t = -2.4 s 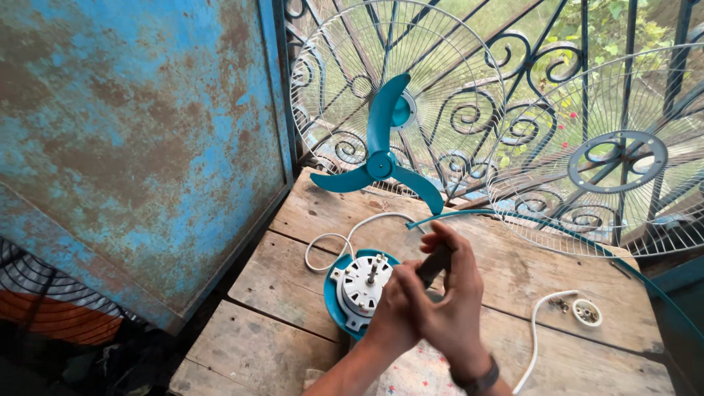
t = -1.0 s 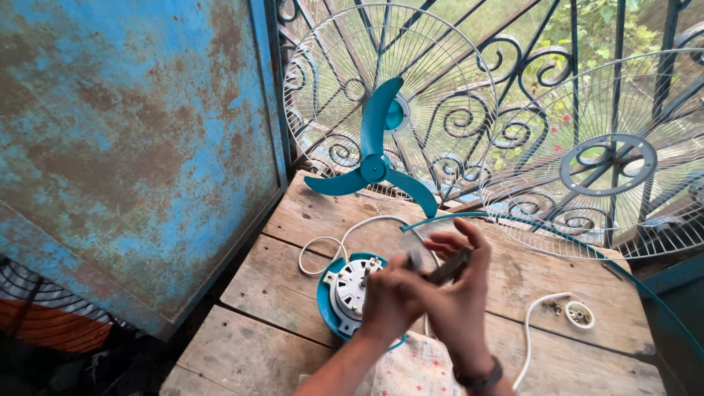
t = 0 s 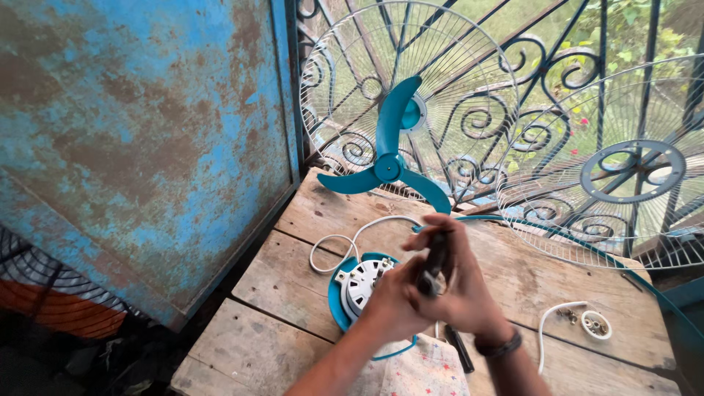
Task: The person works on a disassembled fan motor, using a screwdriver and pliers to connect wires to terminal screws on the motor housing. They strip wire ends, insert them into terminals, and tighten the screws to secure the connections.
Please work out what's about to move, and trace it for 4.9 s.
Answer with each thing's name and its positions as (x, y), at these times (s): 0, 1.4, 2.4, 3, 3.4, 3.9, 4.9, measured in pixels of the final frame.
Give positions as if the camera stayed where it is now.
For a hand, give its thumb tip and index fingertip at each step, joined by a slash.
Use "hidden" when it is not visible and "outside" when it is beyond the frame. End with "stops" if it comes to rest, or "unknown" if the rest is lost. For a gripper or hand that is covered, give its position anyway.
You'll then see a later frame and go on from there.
dark-handled pliers: (433, 267) (429, 273) (439, 279) (434, 261) (440, 264) (440, 274) (443, 253)
left hand: (437, 303)/(425, 272) (448, 304)/(427, 231) (455, 300)/(421, 263) (440, 291)/(431, 257) (452, 285)/(438, 267) (453, 308)/(443, 263) (435, 280)/(424, 270)
right hand: (407, 294)/(425, 215) (455, 270)/(412, 225) (428, 266)/(436, 233) (409, 262)/(428, 221) (437, 262)/(435, 209) (442, 290)/(408, 253) (400, 261)/(467, 217)

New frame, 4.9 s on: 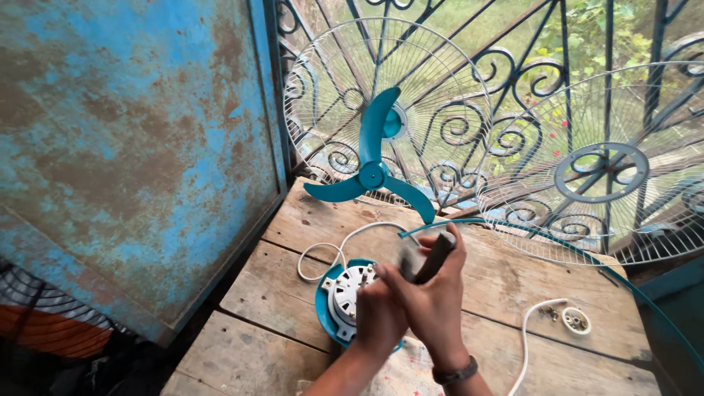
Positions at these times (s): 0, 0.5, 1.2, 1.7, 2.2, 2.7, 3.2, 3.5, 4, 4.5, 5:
dark-handled pliers: (427, 263) (438, 270) (477, 362) (474, 361) (470, 360) stops
left hand: (421, 290)/(410, 280) (451, 308)/(423, 266) (435, 336)/(438, 328) (374, 297)/(361, 265) (372, 293)/(359, 266) stops
right hand: (386, 271)/(449, 228) (426, 276)/(428, 236) (472, 369)/(483, 351) (426, 324)/(429, 314) (388, 320)/(386, 314) (389, 319)/(390, 310) (394, 326)/(394, 309) (392, 319)/(399, 315) (396, 329)/(397, 321) (391, 323)/(396, 321) (389, 321)/(392, 316)

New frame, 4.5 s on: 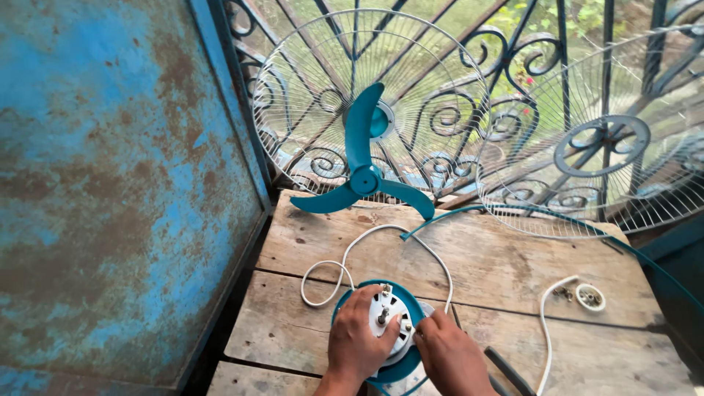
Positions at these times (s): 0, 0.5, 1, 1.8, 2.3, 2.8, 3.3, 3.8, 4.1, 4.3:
left hand: (397, 317)/(380, 288) (397, 314)/(379, 285) (397, 313)/(378, 287) (396, 313)/(376, 284) (396, 314)/(377, 286) (415, 330)/(378, 290) (409, 325)/(377, 288) (411, 347)/(399, 315) (407, 359)/(410, 332) (420, 357)/(417, 335)
right hand: (418, 339)/(423, 335) (416, 337)/(417, 331) (417, 340)/(414, 323) (412, 336)/(415, 328) (415, 341)/(424, 326) (419, 341)/(417, 323) (415, 339)/(419, 324) (431, 336)/(423, 318) (426, 339)/(416, 335) (423, 341)/(419, 328)

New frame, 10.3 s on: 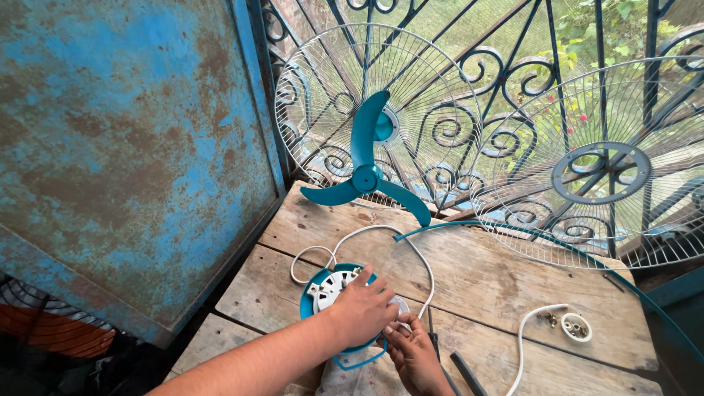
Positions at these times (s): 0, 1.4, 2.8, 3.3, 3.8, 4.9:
left hand: (383, 321)/(385, 310) (383, 326)/(382, 316) (383, 307)/(381, 302) (390, 295)/(389, 290) (387, 299)/(385, 297) (391, 311)/(389, 290)
right hand: (391, 330)/(396, 319) (394, 333)/(399, 320) (394, 316)/(397, 296) (398, 300)/(398, 284) (396, 299)/(395, 285) (395, 295)/(391, 287)

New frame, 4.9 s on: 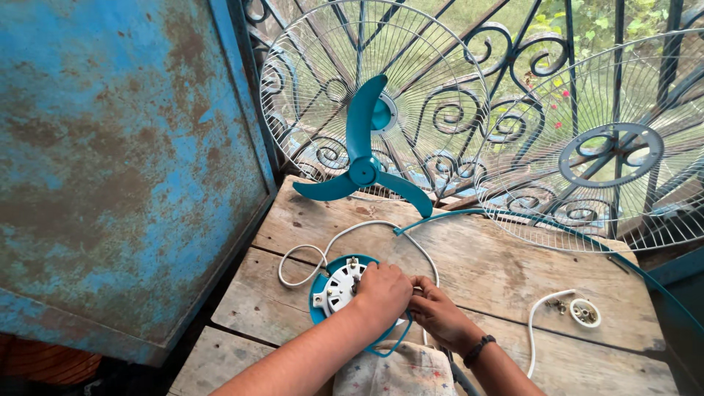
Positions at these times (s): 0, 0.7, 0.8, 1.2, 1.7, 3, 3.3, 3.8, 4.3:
left hand: (400, 312)/(397, 290) (401, 298)/(400, 286) (402, 296)/(402, 284) (401, 295)/(401, 288) (401, 293)/(402, 284) (400, 308)/(401, 295) (396, 293)/(392, 288) (400, 294)/(397, 286) (398, 305)/(395, 295)

